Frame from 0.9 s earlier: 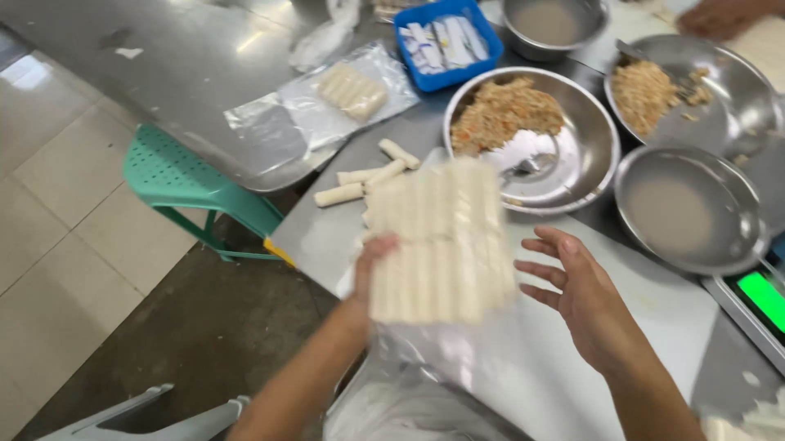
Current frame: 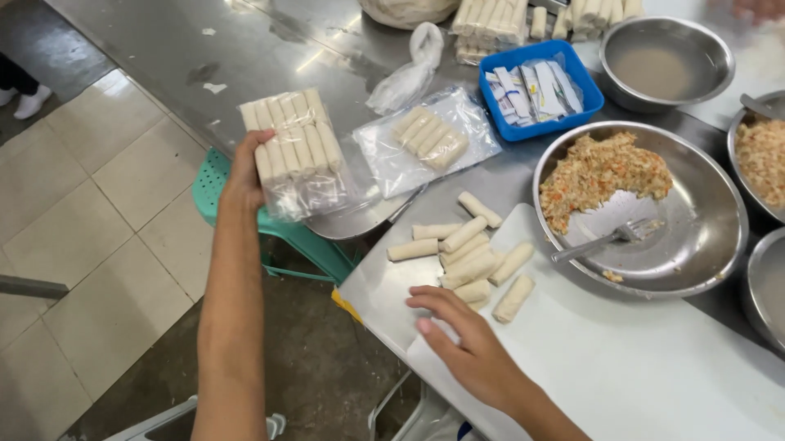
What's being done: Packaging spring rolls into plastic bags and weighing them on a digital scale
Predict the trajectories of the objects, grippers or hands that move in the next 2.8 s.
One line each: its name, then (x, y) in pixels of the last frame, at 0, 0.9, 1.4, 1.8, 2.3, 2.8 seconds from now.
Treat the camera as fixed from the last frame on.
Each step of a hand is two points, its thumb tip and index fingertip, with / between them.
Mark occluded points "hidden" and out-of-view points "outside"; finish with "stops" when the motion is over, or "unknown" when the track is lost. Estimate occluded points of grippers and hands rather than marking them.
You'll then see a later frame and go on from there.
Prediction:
clear plastic bag of spring rolls: (296, 149) (335, 96) (355, 91) (409, 119) stops
left hand: (272, 134)/(292, 130) (312, 73)/(325, 80) (315, 61)/(323, 71) (545, 213)/(535, 180) outside outside
right hand: (421, 321)/(402, 305) outside/(634, 402) outside/(668, 423) unknown

